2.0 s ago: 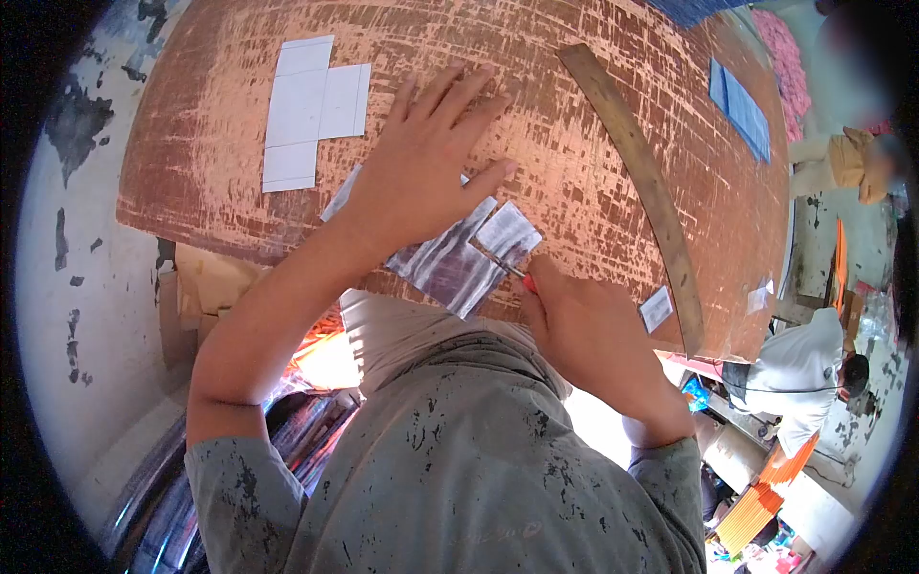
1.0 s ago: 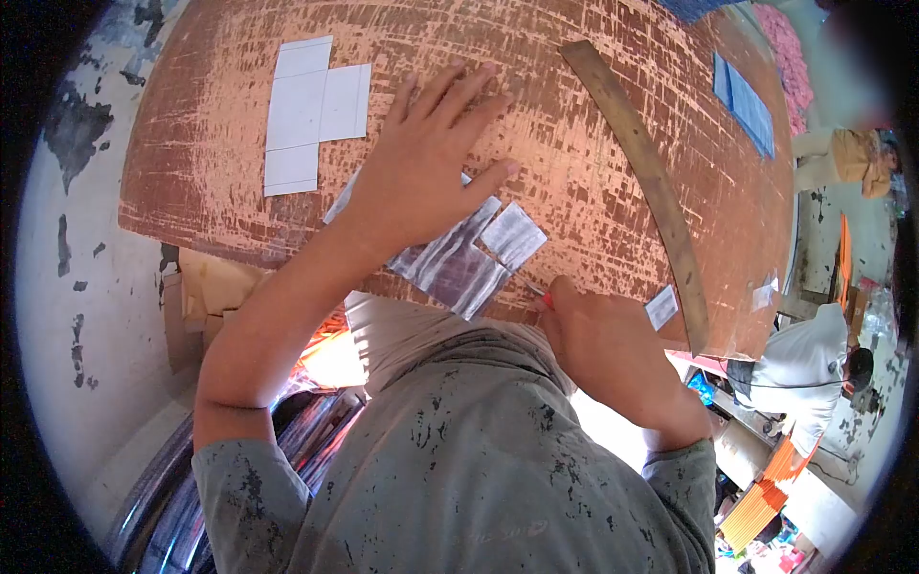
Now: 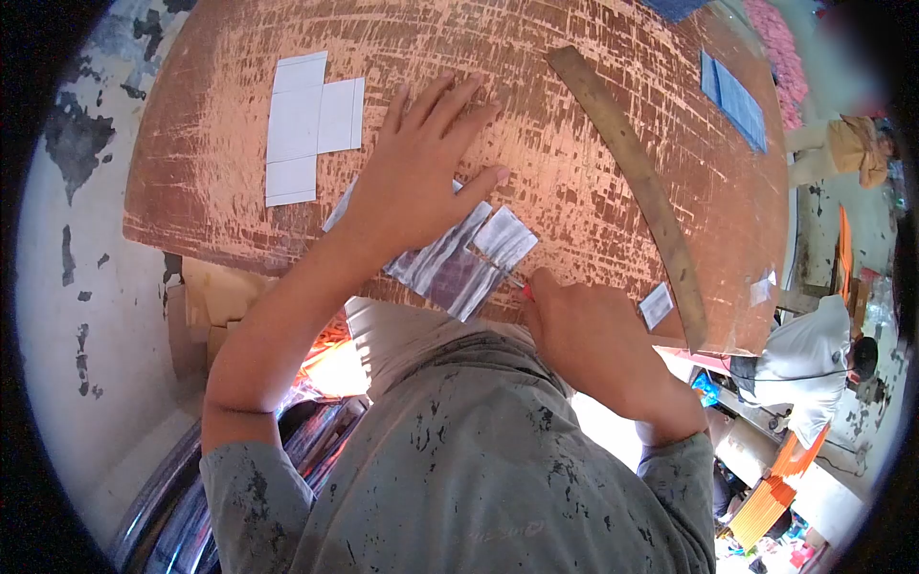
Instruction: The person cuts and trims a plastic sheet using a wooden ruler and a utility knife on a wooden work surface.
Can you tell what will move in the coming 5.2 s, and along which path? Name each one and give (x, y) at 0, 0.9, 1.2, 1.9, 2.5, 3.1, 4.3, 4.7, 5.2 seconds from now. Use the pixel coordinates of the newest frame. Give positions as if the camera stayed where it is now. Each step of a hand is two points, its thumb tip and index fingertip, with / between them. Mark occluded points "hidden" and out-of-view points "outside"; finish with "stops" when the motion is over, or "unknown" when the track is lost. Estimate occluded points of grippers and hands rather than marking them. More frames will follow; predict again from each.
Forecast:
red utility knife: (526, 290) (548, 295) (582, 278) (573, 294) (615, 330) (642, 305) (634, 291) stops
T-shaped clear plastic sheet: (428, 254) (420, 234) (418, 240) (439, 260) (505, 323) (521, 250) (515, 224) stops
small square plastic offcut: (504, 238) (533, 240) (548, 256) (546, 267) hidden hidden (568, 274) stops
left hand: (495, 172)/(491, 102) (420, 263)/(400, 199) (417, 282)/(414, 213) (445, 343)/(463, 299) (492, 372)/(497, 316) (465, 283)/(436, 216) (416, 246)/(411, 170) stops
right hand: (524, 302)/(549, 301) (538, 309)/(533, 265) (560, 291)/(576, 240) (546, 303)/(560, 252) (562, 348)/(575, 345) (616, 286)/(610, 273) (607, 275)/(605, 249) stops

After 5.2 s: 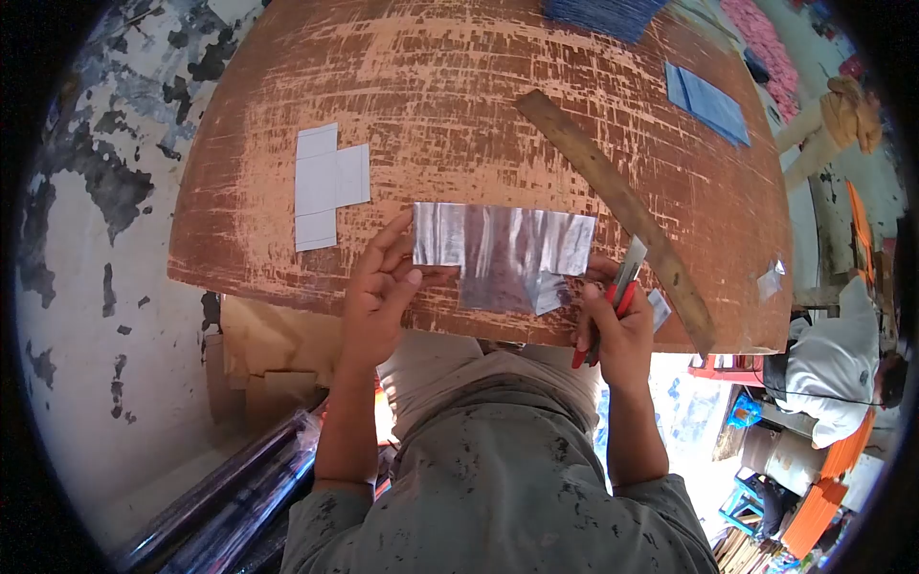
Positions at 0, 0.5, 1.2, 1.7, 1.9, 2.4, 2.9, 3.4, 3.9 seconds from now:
red utility knife: (616, 297) (616, 296) (609, 335) (600, 347) (612, 331) (648, 340) (636, 333) (631, 341) (630, 343)
T-shaped clear plastic sheet: (503, 250) (501, 254) (509, 329) (505, 340) (503, 347) (517, 316) (505, 313) (516, 322) (497, 350)
left hand: (417, 273)/(406, 214) (419, 270)/(404, 212) (462, 369)/(470, 311) (459, 381)/(479, 312) (453, 378)/(476, 317) (487, 383)/(505, 378) (480, 378)/(497, 371) (476, 373)/(490, 364) (438, 338)/(440, 312)
right hand: (589, 287)/(588, 261) (580, 292)/(585, 259) (555, 321)/(598, 267) (556, 329)/(579, 285) (564, 322)/(578, 285) (610, 346)/(599, 294) (584, 341)/(588, 298) (583, 348)/(589, 306) (571, 362)/(575, 324)

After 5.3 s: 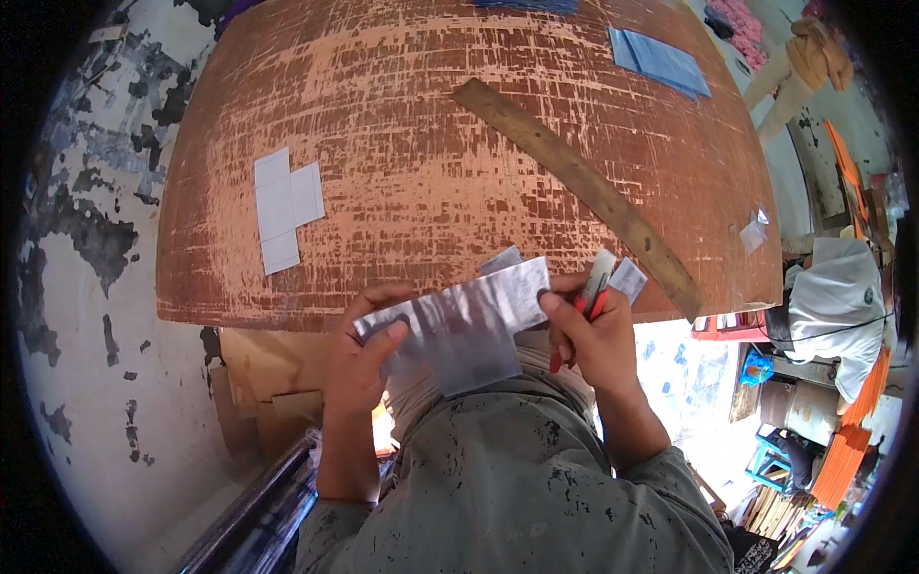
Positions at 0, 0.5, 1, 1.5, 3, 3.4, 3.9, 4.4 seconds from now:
red utility knife: (586, 301) (589, 297) (617, 292) (615, 297) (621, 293) (621, 295) (618, 294) (620, 303)
T-shaped clear plastic sheet: (462, 324) (478, 293) (474, 288) (466, 286) (507, 294) (507, 297) (507, 297) (504, 318)
left hand: (399, 326)/(400, 290) (417, 315)/(427, 299) (404, 304)/(415, 285) (394, 307)/(405, 290) (316, 306)/(319, 310) outside outside (442, 349)/(390, 264)
right hand: (537, 302)/(535, 294) (540, 291)/(552, 261) (569, 281)/(568, 276) (563, 291)/(565, 278) (579, 277)/(578, 281) (576, 279)/(575, 280) (576, 280)/(574, 285) (577, 293)/(577, 294)

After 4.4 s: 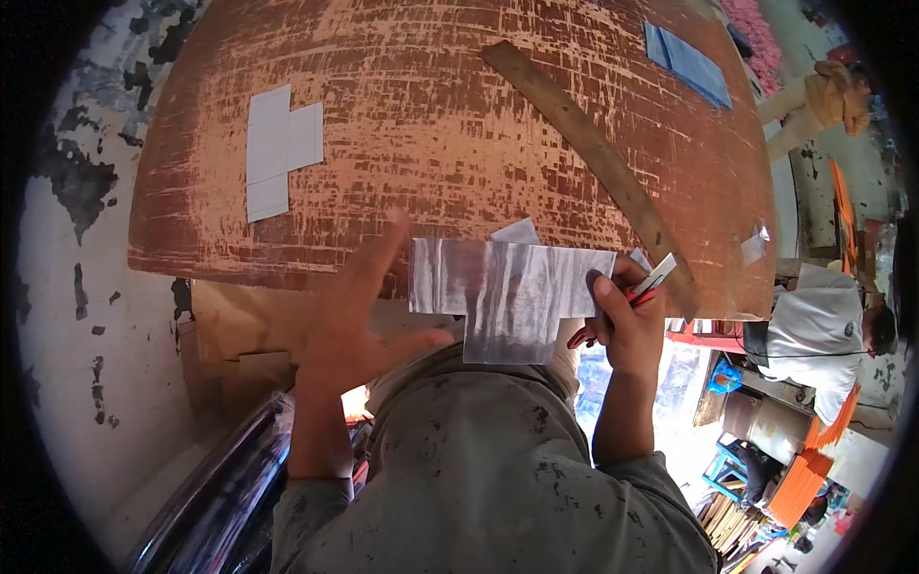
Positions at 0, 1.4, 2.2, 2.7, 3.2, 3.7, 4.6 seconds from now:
red utility knife: (635, 294) (636, 299) (537, 267) (625, 300) (754, 323) (661, 273) (720, 342)
T-shaped clear plastic sheet: (511, 294) (282, 143) (293, 142) stops
small square plastic offcut: (517, 240) (517, 240) (511, 238) (590, 300) hidden hidden hidden
small square plastic offcut: (643, 268) (643, 268) (643, 268) (643, 268) (643, 268) (640, 277) (700, 327)
left hand: (446, 322)/(398, 220) (235, 214)/(233, 196) (306, 203)/(290, 171) (292, 206)/(283, 180) (290, 202)/(286, 181) stops
right hand: (593, 277)/(590, 279) (592, 290)/(587, 262) (531, 273)/(517, 214) (596, 308)/(593, 280) (739, 306)/(740, 303) (647, 287)/(634, 257) (703, 337)/(703, 322)

